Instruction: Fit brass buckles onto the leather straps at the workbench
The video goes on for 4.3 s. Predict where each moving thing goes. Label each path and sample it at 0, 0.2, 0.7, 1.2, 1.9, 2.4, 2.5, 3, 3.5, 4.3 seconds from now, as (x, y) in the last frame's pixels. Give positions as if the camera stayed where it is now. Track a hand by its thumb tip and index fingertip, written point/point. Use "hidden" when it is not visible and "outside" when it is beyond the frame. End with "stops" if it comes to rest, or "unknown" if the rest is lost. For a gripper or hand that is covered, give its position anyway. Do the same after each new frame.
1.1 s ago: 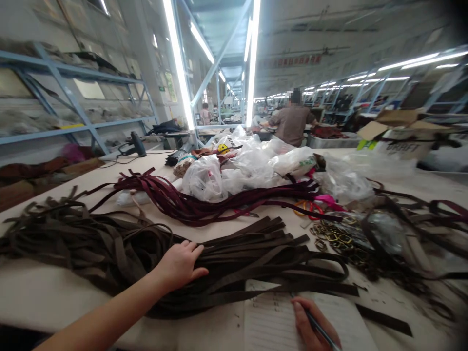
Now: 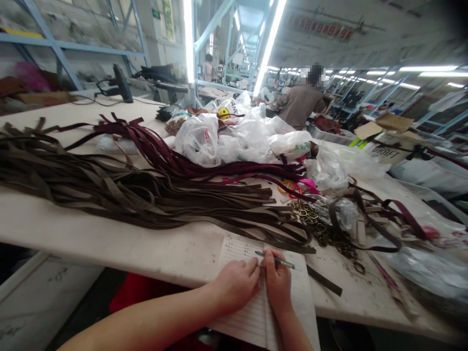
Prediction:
dark pen: (275, 259) (274, 260) (271, 258) (272, 260) (277, 251) (283, 269) (280, 264) (286, 264) (285, 277) (282, 288)
left hand: (261, 288)/(262, 272) (257, 282)/(260, 268) (257, 281)/(262, 264) (258, 280)/(262, 265) (250, 276)/(259, 269) (232, 271)/(254, 271) unknown
right hand: (269, 254)/(266, 254) (265, 254)/(263, 256) (261, 253)/(260, 255) (263, 254)/(261, 255) (276, 246)/(275, 252) (281, 259)/(276, 264) (280, 256)/(274, 260) (283, 260)/(277, 266) (280, 267)/(273, 272) (278, 278)/(272, 287)

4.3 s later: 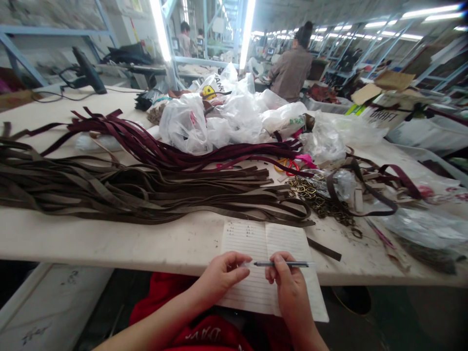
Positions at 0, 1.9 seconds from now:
dark pen: (282, 264) (280, 286)
left hand: (249, 270)/(251, 262) (243, 284)/(240, 263)
right hand: (278, 255)/(273, 264) (265, 268)/(256, 278)

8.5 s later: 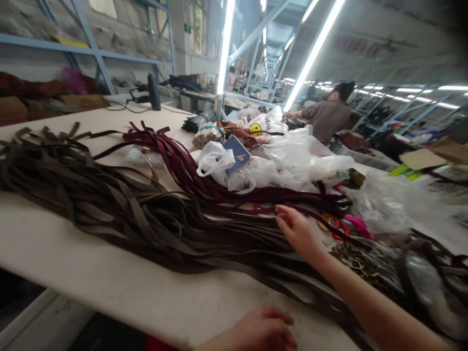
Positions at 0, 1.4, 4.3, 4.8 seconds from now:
bundle of dark brown leather straps: (157, 216) (173, 215) (173, 203) (203, 210)
left hand: (294, 333)/(293, 324) (210, 279)/(216, 259) (141, 208)/(148, 197) (276, 249)/(276, 234)
right hand: (280, 217)/(277, 206) outside/(359, 326) (258, 281)/(254, 263) (272, 290)/(278, 263)

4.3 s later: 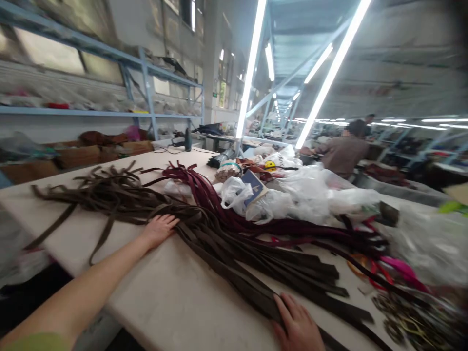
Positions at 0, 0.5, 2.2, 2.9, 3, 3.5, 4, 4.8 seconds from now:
bundle of dark brown leather straps: (194, 229) (220, 237) (222, 240) (201, 228) stops
single dark brown leather strap: hidden hidden hidden (211, 289) (216, 294) (259, 322) (257, 319) (258, 325)
pile of brass buckles: (413, 322) (413, 322) (406, 338) outside stops
left hand: (172, 230)/(178, 221) (296, 284)/(296, 268) (298, 337)/(311, 319) outside outside outside outside outside
right hand: (278, 322)/(273, 299) (294, 333)/(298, 301) outside outside outside outside outside outside

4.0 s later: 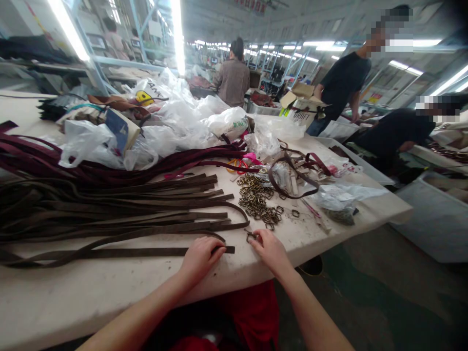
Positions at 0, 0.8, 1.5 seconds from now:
single dark brown leather strap: (124, 253) (120, 257) (103, 263)
single brass buckle: (251, 237) (243, 243) (232, 249)
left hand: (224, 250)/(224, 250) (224, 247)/(226, 246) (210, 242)/(209, 249)
right hand: (253, 240)/(255, 236) (247, 242)/(249, 246) (232, 249)/(233, 248)

